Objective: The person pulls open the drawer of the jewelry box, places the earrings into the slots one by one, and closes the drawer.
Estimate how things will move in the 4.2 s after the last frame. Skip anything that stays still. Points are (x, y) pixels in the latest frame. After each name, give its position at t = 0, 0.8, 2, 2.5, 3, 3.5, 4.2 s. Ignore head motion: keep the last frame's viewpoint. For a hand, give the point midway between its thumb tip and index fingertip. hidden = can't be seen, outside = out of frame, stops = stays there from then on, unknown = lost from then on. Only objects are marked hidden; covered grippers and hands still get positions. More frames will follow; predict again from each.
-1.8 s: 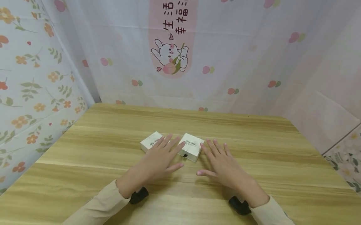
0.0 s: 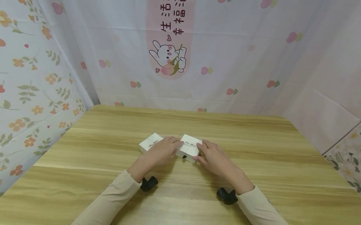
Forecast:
white jewelry box sleeve: (190, 147) (189, 150) (188, 154) stops
black-lined jewelry box drawer: (186, 157) (186, 159) (187, 166) (187, 166) (188, 166) (191, 166) hidden
left hand: (181, 147) (180, 151) (183, 155) unknown
right hand: (198, 152) (198, 154) (200, 158) (199, 158) (200, 158) (199, 158) (196, 168)

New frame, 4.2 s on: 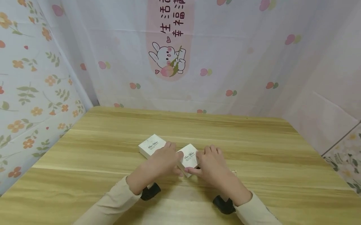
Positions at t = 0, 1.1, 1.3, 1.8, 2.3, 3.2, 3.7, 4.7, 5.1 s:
white jewelry box sleeve: (188, 158) (181, 164) (179, 166) (178, 167) (174, 169) (169, 173) stops
black-lined jewelry box drawer: hidden (192, 168) (191, 168) (189, 169) (186, 171) (180, 174) stops
left hand: (183, 168) (186, 163) (185, 166) (183, 168) (179, 170) (172, 174) stops
right hand: (196, 170) (187, 167) (186, 168) (185, 167) (182, 169) (175, 174) (177, 171) (187, 176) (191, 176)

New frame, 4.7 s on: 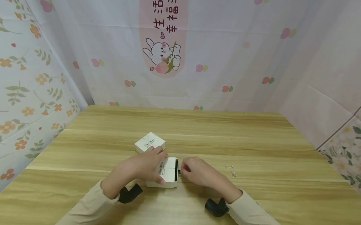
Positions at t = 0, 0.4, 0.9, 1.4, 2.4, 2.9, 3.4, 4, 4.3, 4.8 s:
black-lined jewelry box drawer: (177, 171) (178, 172) (178, 172) (179, 172) (180, 172) (182, 172) (184, 173) (190, 173) stops
left hand: (168, 171) (167, 172) (167, 172) (167, 172) (167, 172) (167, 172) (167, 172) (167, 172) (167, 172) (175, 165)
right hand: (183, 173) (188, 174) (186, 167) (177, 172) (181, 173) (184, 173) (191, 174) (196, 175) stops

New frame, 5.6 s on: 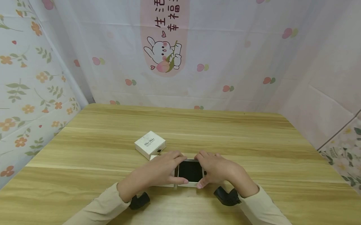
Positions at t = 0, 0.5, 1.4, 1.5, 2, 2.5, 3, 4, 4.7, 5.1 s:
small silver earring: hidden hidden hidden hidden (225, 166) (225, 166) (225, 167) (225, 162) (219, 156) (211, 156)
right hand: (199, 175) (198, 174) (214, 163) (221, 164) (230, 168) (230, 167) (230, 167) (229, 163) (223, 157) (216, 157)

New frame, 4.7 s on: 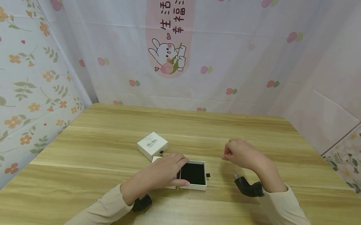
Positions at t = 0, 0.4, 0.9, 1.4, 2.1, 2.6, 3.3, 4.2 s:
small silver earring: (222, 159) (215, 158) (206, 159) (199, 161) (194, 165) (191, 167) stops
right hand: (226, 160) (219, 159) (210, 160) (203, 162) (198, 165) (194, 167) stops

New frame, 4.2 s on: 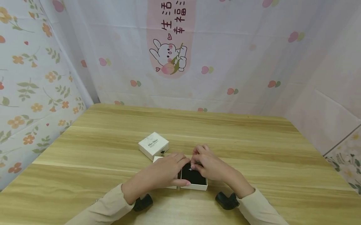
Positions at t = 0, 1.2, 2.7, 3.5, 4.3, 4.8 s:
right hand: (194, 169) (196, 169) (200, 164) (224, 164) (240, 168) (239, 171)

